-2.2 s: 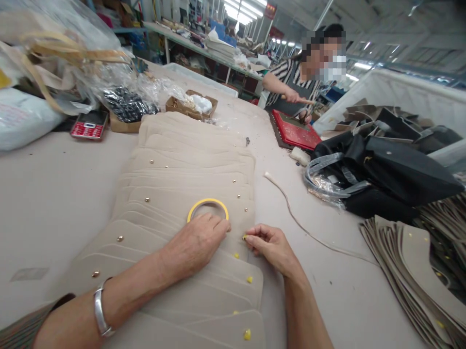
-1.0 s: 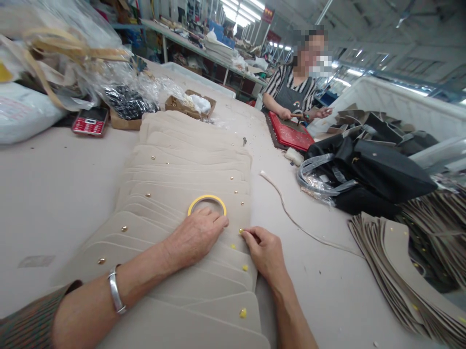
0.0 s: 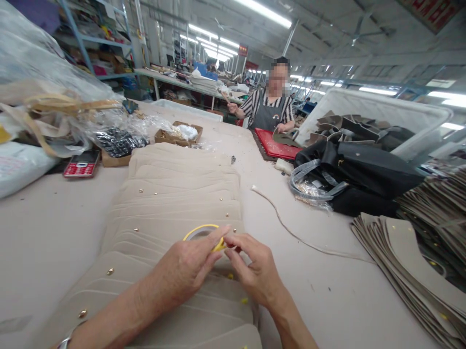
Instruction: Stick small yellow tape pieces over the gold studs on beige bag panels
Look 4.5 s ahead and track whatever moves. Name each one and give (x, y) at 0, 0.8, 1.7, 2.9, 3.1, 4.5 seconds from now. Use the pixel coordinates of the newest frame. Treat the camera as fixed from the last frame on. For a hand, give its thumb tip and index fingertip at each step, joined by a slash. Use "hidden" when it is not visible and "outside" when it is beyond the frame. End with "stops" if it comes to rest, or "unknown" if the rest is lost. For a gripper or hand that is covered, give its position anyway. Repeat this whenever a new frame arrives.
yellow tape roll: (204, 240) (202, 229) (200, 230) (190, 226) (195, 226) (196, 231)
left hand: (216, 252)/(228, 229) (216, 242)/(217, 251) (212, 246)/(213, 250) (204, 240)/(203, 245) (203, 245)/(210, 246) (210, 245)/(210, 250)
right hand: (230, 251)/(221, 244) (227, 235)/(226, 241) (233, 230)/(231, 235) (244, 234)/(230, 225) (240, 234)/(230, 228) (233, 235)/(229, 238)

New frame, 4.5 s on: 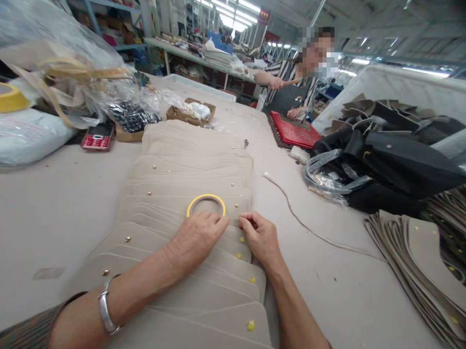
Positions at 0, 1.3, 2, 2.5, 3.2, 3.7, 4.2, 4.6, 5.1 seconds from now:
yellow tape roll: (207, 210) (204, 215) (209, 216) (213, 219) (211, 209) (206, 210) (203, 211) (204, 210) (203, 200)
small yellow tape piece: hidden hidden hidden hidden (232, 210) (232, 211) (231, 211) (233, 221) (236, 234)
left hand: (221, 225)/(220, 230) (215, 233)/(215, 237) (221, 229)/(230, 224) (223, 234)/(233, 225) (222, 224)/(222, 233) (215, 228)/(218, 233) (213, 228)/(216, 232) (213, 224)/(216, 228) (217, 214)/(216, 219)
right hand: (243, 218)/(239, 220) (242, 235)/(242, 234) (238, 236)/(236, 245) (236, 234)/(227, 238) (239, 213)/(240, 217) (235, 214)/(234, 219) (241, 213)/(241, 213) (235, 214)/(232, 220) (246, 209)/(241, 212)

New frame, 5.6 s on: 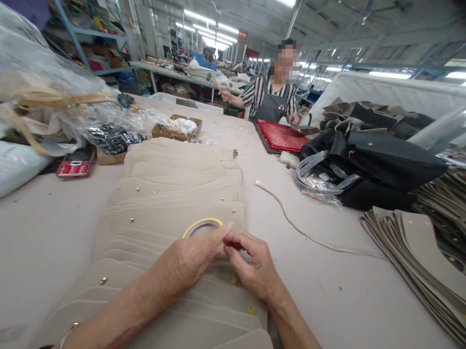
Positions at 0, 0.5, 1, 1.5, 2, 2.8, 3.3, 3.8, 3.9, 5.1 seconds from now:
yellow tape roll: (203, 233) (204, 232) (202, 229) (203, 230) (200, 231) (204, 235) (200, 233) (200, 223) (199, 223) (188, 208)
small yellow tape piece: hidden hidden hidden (235, 239) (236, 240) hidden hidden (230, 258) stops
left hand: (217, 250)/(231, 227) (217, 247)/(224, 248) (218, 246)/(219, 254) (213, 249)/(215, 256) (212, 251)/(213, 256) (219, 252)/(226, 229) (215, 245)/(217, 252) (215, 241)/(216, 246) (211, 240)/(213, 246) (206, 221)/(209, 219)
right hand: (231, 249)/(220, 245) (232, 249)/(224, 255) (243, 232)/(244, 237) (236, 239)/(235, 245) (239, 241)/(236, 245) (230, 249)/(221, 245) (231, 247)/(224, 250) (241, 224)/(242, 228) (239, 225)/(240, 228) (234, 223)/(232, 226)

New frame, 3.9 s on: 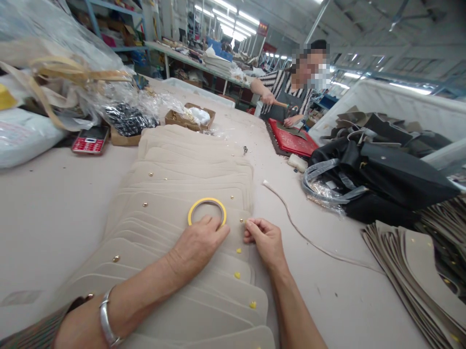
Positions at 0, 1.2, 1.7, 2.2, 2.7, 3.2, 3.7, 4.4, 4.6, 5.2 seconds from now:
yellow tape roll: (208, 215) (198, 198) (192, 218) (205, 228) (203, 227) (207, 219) (200, 218) (199, 219) (199, 215) (210, 226)
small yellow tape piece: hidden hidden hidden hidden (222, 235) (235, 231) (234, 231) (232, 230) hidden hidden
left hand: (218, 233)/(219, 238) (215, 213)/(217, 213) (209, 229)/(208, 236) (219, 241)/(235, 222) (217, 239)/(222, 237) (219, 238)/(218, 244) (212, 237)/(212, 241) (209, 235)/(212, 240) (211, 232)/(213, 238) (221, 241)/(235, 225)
right hand: (247, 221)/(245, 225) (241, 219)/(238, 222) (249, 228)/(236, 213) (236, 240)/(226, 233) (231, 241)/(223, 244) (237, 227)/(237, 231) (234, 230)/(232, 236) (234, 229)/(231, 232) (236, 235)/(231, 239) (234, 240)/(224, 242)

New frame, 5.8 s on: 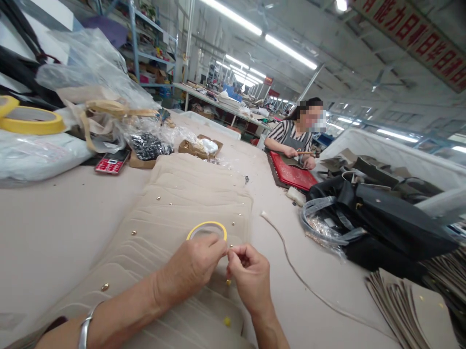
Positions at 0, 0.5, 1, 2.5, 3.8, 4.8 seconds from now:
yellow tape roll: (207, 236) (203, 235) (200, 230) (193, 230) (201, 239) (205, 235)
small yellow tape piece: hidden (233, 245) hidden (225, 266) hidden hidden
beige bag panel with studs: hidden (190, 242) (190, 242) (186, 250) (185, 256) hidden
left hand: (221, 250)/(220, 262) (212, 254)/(213, 260) (209, 248)/(212, 251) (205, 244)/(208, 249) (211, 258)/(212, 265) (215, 254)/(223, 251)
right hand: (230, 253)/(228, 259) (235, 243)/(234, 249) (235, 244)/(236, 242) (234, 250)/(230, 252) (233, 249)/(233, 235) (227, 255)/(220, 259)

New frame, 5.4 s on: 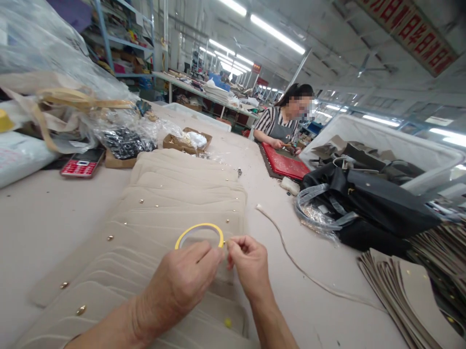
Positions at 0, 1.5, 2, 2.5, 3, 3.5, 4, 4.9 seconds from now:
yellow tape roll: (199, 241) (192, 250) (199, 247) (197, 250) (197, 250) (198, 255) (197, 259) (187, 223)
small yellow tape piece: hidden hidden hidden hidden (231, 278) (227, 282) (223, 285) hidden
left hand: (214, 257)/(216, 267) (202, 272)/(206, 279) (211, 265)/(223, 247) (213, 263)/(216, 270) (208, 275)/(207, 285) (200, 283)/(207, 290) (201, 287)/(207, 296) (200, 241)/(202, 244)
right hand: (230, 245)/(227, 250) (227, 242)/(224, 246) (225, 265)/(216, 260) (229, 269)/(220, 272) (231, 274)/(232, 282) (229, 281)/(230, 292) (228, 287)/(227, 297) (228, 279)/(223, 286)

